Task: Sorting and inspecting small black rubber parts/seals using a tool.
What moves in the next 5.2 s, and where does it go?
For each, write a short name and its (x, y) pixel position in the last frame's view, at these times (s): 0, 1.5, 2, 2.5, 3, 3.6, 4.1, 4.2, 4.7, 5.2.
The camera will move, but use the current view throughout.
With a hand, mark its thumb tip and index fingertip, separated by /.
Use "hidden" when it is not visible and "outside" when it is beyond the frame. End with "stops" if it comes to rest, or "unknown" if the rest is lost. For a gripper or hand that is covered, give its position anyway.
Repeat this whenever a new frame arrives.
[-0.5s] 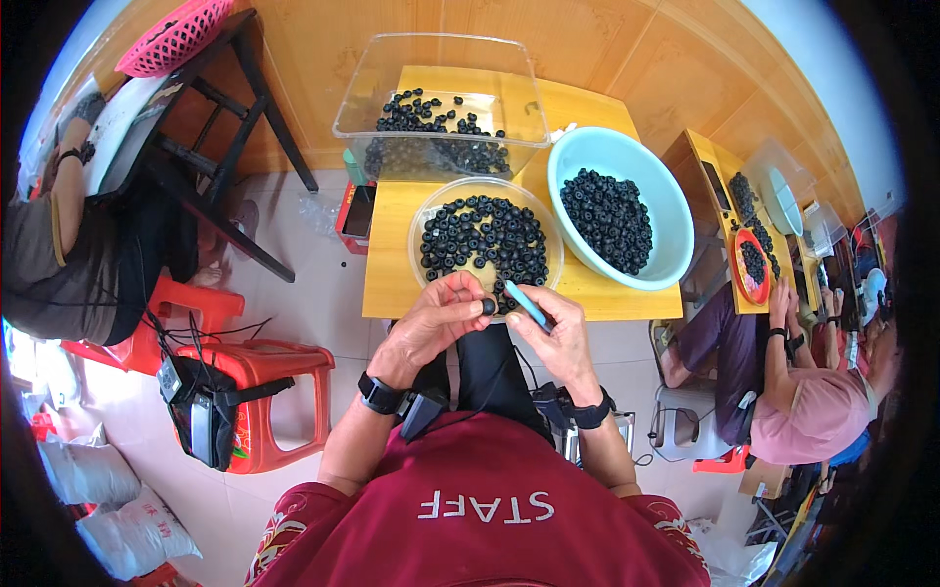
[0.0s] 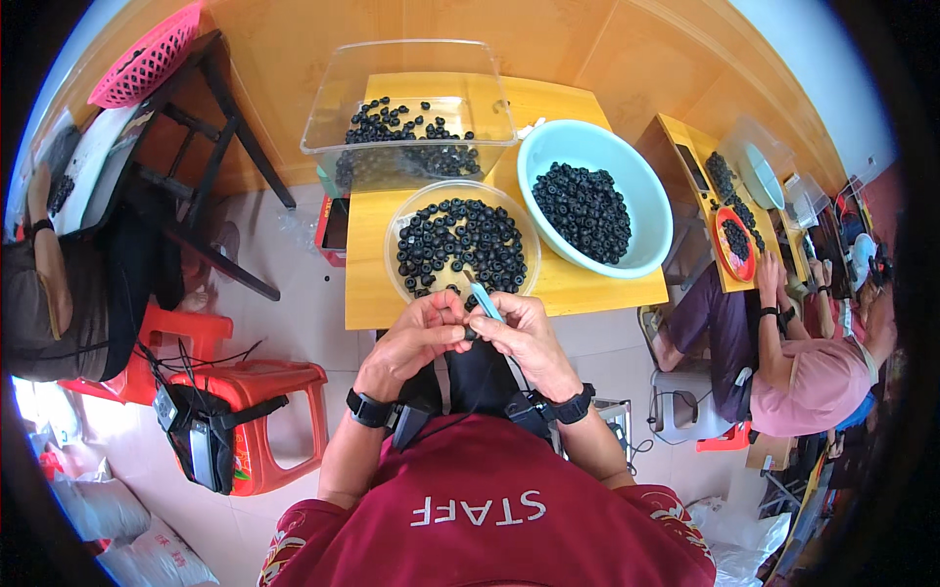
light blue trimming tool: (485, 301) (532, 302) (476, 307) (482, 308) (483, 305) (507, 300) (500, 316) (501, 318) (621, 214) (592, 282)
small black rubber seal: hidden (462, 274) (460, 288) (465, 292) (464, 294) (469, 304) (479, 338) (482, 340) hidden hidden
left hand: (463, 328)/(459, 315) (460, 280)/(463, 267) (447, 287)/(451, 278) (452, 289)/(459, 279) (452, 292)/(457, 283) (456, 301)/(459, 289) (471, 334)/(474, 318) (474, 333)/(475, 320) (440, 278)/(444, 267) (445, 283)/(452, 274)
right hand: (474, 328)/(471, 320) (522, 310)/(518, 298) (492, 321)/(487, 302) (496, 322)/(495, 299) (498, 318)/(495, 293) (492, 313)/(493, 290) (485, 339)/(482, 333) (486, 339)/(483, 333) (598, 224)/(605, 203) (574, 286)/(573, 278)

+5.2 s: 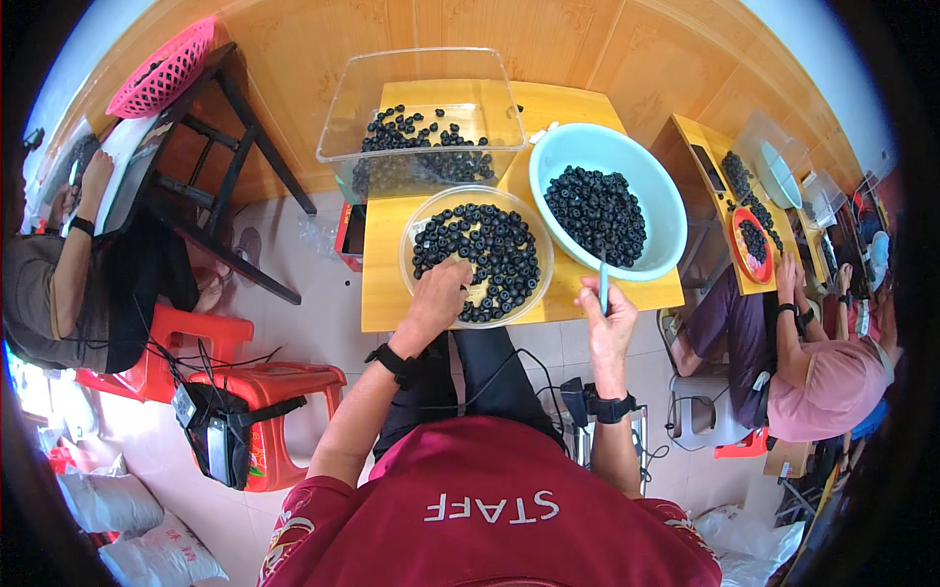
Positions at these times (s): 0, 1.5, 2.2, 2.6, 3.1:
light blue trimming tool: (604, 285) (498, 301) (499, 317) (500, 330) (638, 225)
small black rubber seal: hidden (468, 315) (480, 330) (482, 344) hidden
left hand: (459, 287)/(465, 278) (460, 312)/(463, 304) (477, 328)/(471, 309) (477, 344)/(473, 324) (450, 280)/(449, 269)
right hand: (585, 289)/(585, 281) (513, 311)/(512, 294) (485, 337)/(483, 319) (483, 346)/(480, 341) (614, 232)/(620, 211)

